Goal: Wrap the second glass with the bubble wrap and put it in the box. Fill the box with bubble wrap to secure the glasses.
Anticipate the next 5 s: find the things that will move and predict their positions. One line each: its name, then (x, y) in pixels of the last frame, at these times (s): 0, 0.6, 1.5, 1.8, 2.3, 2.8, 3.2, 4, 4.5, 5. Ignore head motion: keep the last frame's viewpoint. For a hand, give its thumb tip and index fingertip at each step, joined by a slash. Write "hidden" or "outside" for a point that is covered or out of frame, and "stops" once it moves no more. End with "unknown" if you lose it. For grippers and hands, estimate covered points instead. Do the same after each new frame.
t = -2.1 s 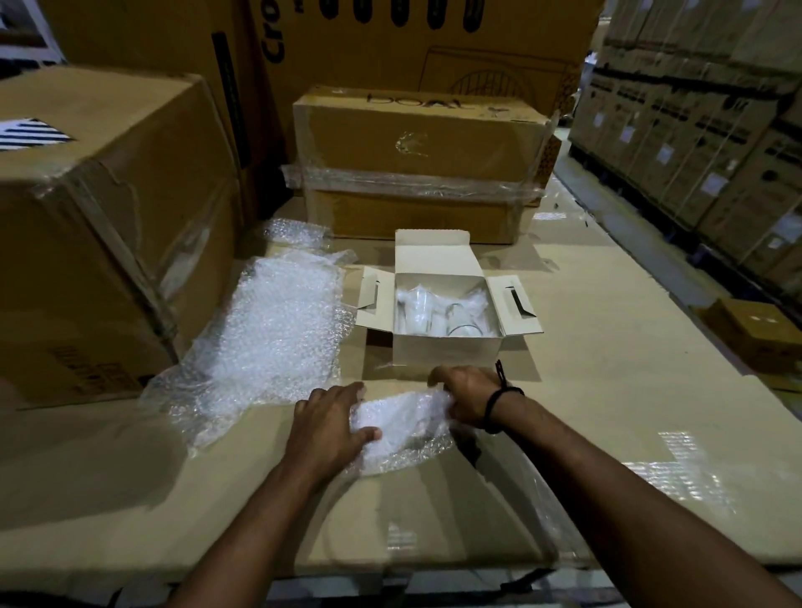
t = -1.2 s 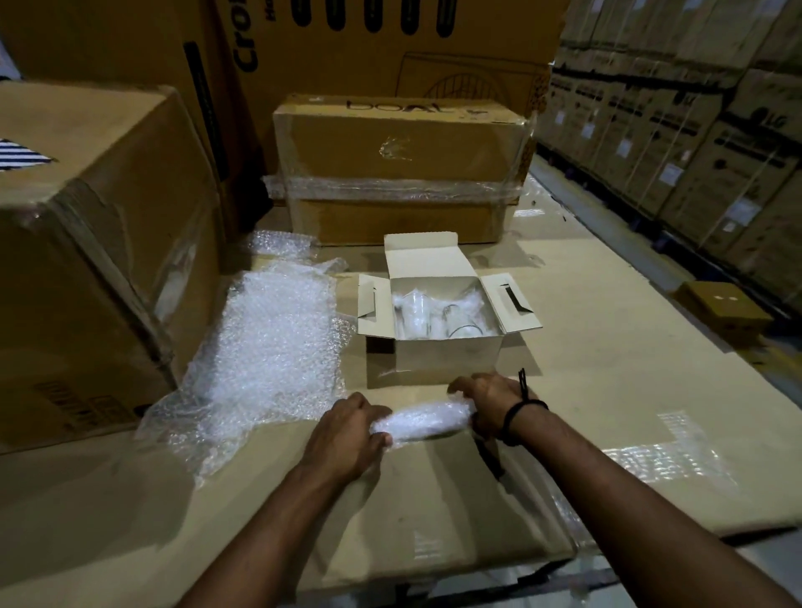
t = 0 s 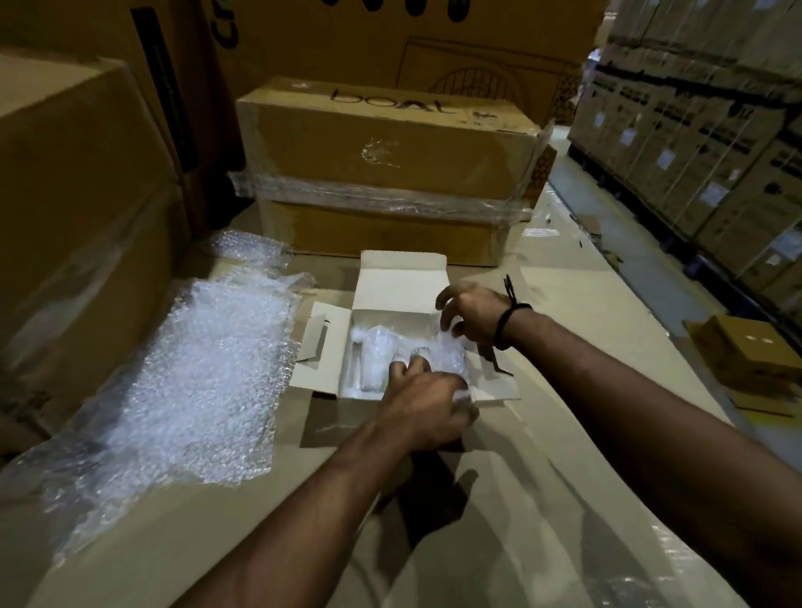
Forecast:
bubble wrap sheet: (449, 355) (455, 364) (454, 366) (451, 368) (452, 375) (451, 378) (457, 375) (452, 369) stops
left hand: (469, 400)/(463, 392) (464, 378)/(450, 379) (486, 384)/(457, 390) (481, 405)/(456, 403) (479, 394)/(445, 406) (493, 408)/(456, 394) (504, 410)/(444, 410) (449, 408)/(419, 412) (289, 446)/(298, 417) (200, 407)/(209, 408)
right hand: (459, 329)/(443, 327) (443, 358)/(429, 330) (447, 368)/(437, 350) (448, 380)/(447, 353) (443, 366)/(444, 351) (444, 380)/(447, 366) (450, 364)/(439, 335) (451, 336)/(439, 328) (392, 340)/(386, 323) (240, 456)/(266, 413)

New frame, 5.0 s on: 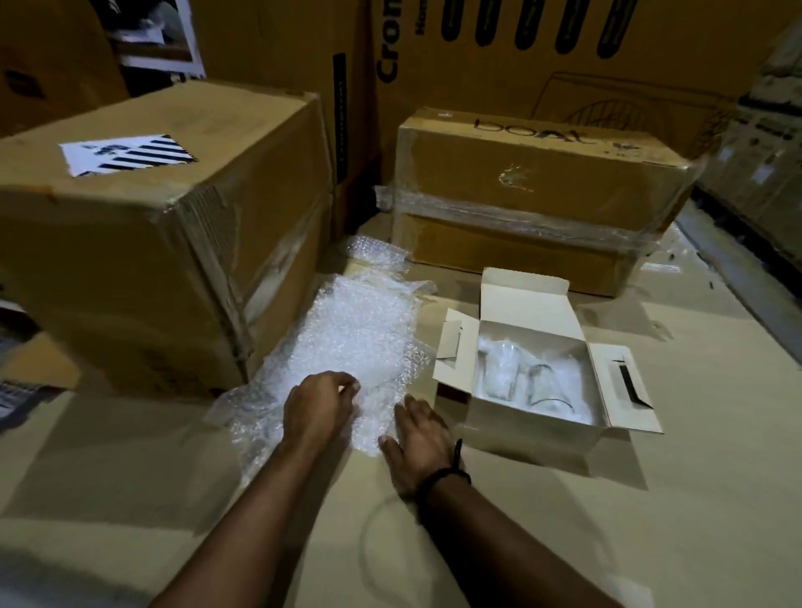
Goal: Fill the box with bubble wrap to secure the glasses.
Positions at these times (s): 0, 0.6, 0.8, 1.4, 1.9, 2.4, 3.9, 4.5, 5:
bubble wrap sheet: (351, 366) (349, 397) (377, 475) (486, 534) (503, 541) (579, 592) (499, 541) (461, 514) (462, 513)
left hand: (351, 381)/(356, 384) (395, 463)/(403, 463) (381, 446)/(392, 437) (479, 524)/(479, 476) (412, 519)/(375, 512) (540, 579)/(539, 543) (438, 494)/(438, 500) (401, 506)/(422, 499) (449, 521)/(446, 464)
right hand: (382, 430)/(398, 398) (405, 423)/(419, 404) (454, 453)/(429, 426) (559, 455)/(549, 440) (530, 548)/(544, 487) (495, 466)/(514, 418) (536, 481)/(501, 447) (502, 500)/(517, 522) (501, 519)/(500, 482)

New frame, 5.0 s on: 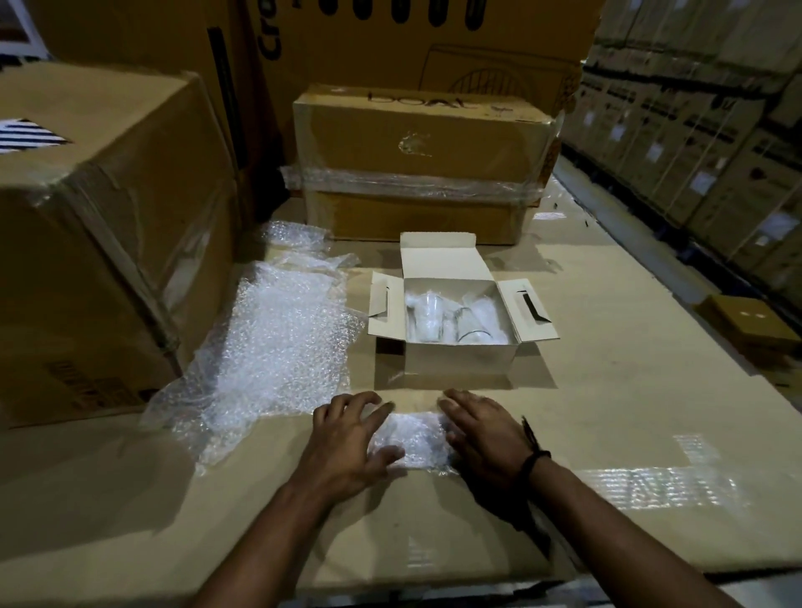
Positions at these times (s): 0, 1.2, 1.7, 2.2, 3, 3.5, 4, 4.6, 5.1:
bubble wrap sheet: (414, 440) (424, 298) (421, 313) (425, 315) (426, 318) (420, 327) (414, 336) (409, 328) (412, 313)
left hand: (402, 448)/(393, 406) (421, 332)/(420, 328) (436, 330)/(422, 345) (455, 321)/(419, 347) (456, 314)/(420, 342) (456, 321)/(417, 344) (443, 344)/(421, 350) (328, 384)/(326, 378) (299, 363)/(300, 362)
right hand: (446, 436)/(442, 410) (432, 273)/(428, 267) (410, 287)/(408, 288) (428, 289)/(405, 297) (415, 296)/(426, 300) (408, 310)/(410, 291) (412, 322)/(406, 310) (404, 340)/(402, 321) (342, 364)/(350, 396)

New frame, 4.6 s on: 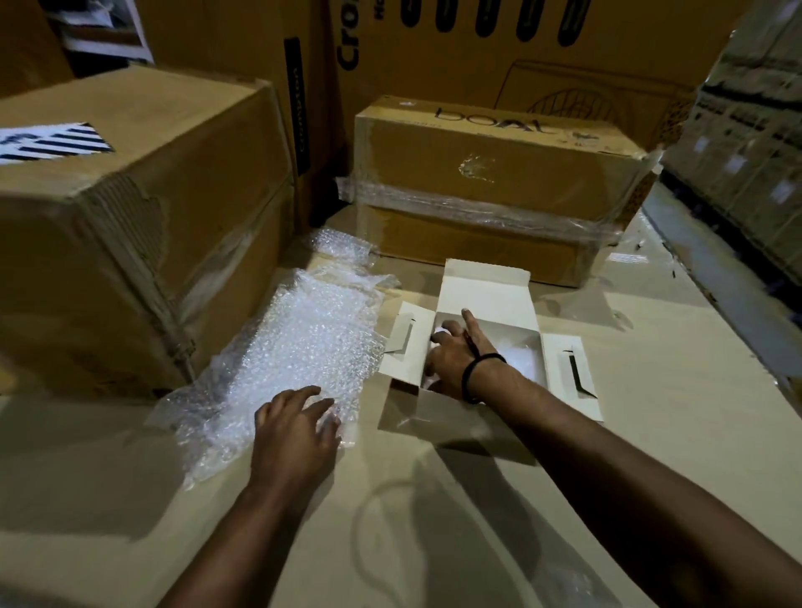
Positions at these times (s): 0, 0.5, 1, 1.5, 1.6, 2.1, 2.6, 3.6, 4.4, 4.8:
bubble wrap sheet: (313, 357) (303, 368) (300, 448) (449, 482) (448, 482) (448, 512) (438, 501) (450, 466) (449, 481) (467, 434)
left hand: (332, 419)/(333, 410) (304, 393)/(308, 390) (293, 480)/(300, 474) (420, 487)/(419, 434) (398, 457)/(400, 418) (414, 523)/(418, 473) (421, 541)/(423, 506) (400, 471)/(405, 457) (408, 475)/(416, 455) (418, 445)/(422, 431)
right hand: (424, 384)/(428, 361) (347, 404)/(352, 437) (350, 406)/(343, 388) (491, 452)/(476, 429) (492, 469)/(469, 445) (495, 577)/(461, 518) (473, 570)/(459, 495) (499, 477)/(493, 464) (499, 506)/(491, 479) (510, 445)/(505, 415)

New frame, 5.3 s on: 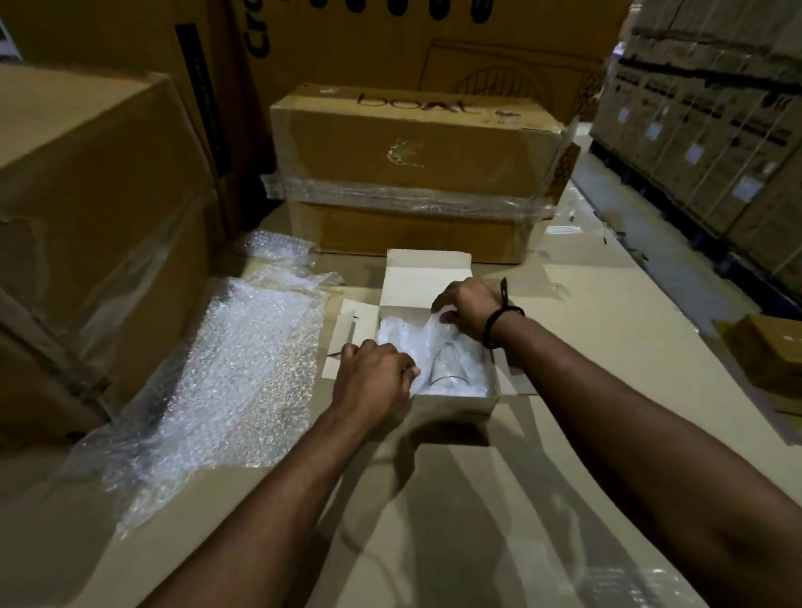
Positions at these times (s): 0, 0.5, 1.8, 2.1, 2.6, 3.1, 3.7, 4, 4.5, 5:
left hand: (415, 361)/(411, 361) (425, 349)/(416, 350) (422, 368)/(433, 363) (427, 374)/(411, 392) (419, 379)/(405, 396) (428, 373)/(414, 380) (432, 373)/(420, 378) (438, 371)/(429, 376) (430, 378)/(416, 404) (425, 366)/(397, 394)
right hand: (440, 313)/(432, 306) (434, 332)/(436, 320) (451, 339)/(420, 349) (462, 325)/(432, 330) (448, 336)/(422, 350) (457, 325)/(433, 329) (453, 330)/(430, 337) (457, 322)/(430, 326) (449, 326)/(421, 337) (453, 320)/(432, 322)

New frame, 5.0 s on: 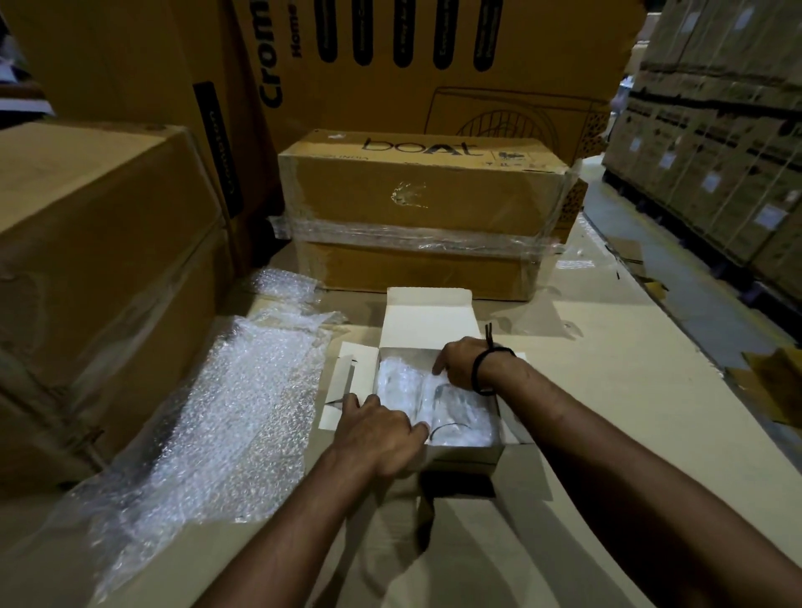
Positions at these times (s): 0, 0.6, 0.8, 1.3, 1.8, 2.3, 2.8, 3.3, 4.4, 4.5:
long bubble wrap sheet: (200, 432) (200, 432) (200, 432) (200, 432) (200, 432) (200, 432) (204, 429) (202, 469) (490, 550) (487, 554)
left hand: (422, 417)/(394, 446) (399, 421)/(410, 424) (409, 428)/(397, 451) (407, 447)/(416, 444) (390, 443)/(380, 445) (379, 447)/(388, 429) (188, 491)/(192, 492) (227, 503)/(235, 496) outside/(438, 524) outside/(432, 522)
right hand: (454, 365)/(433, 366) (460, 362)/(438, 365) (464, 377)/(449, 376) (414, 357)/(431, 367) (383, 319)/(395, 353) (376, 316)/(393, 355) (252, 470)/(247, 439) (250, 417)/(262, 442) (643, 553)/(634, 532) (644, 563)/(638, 548)

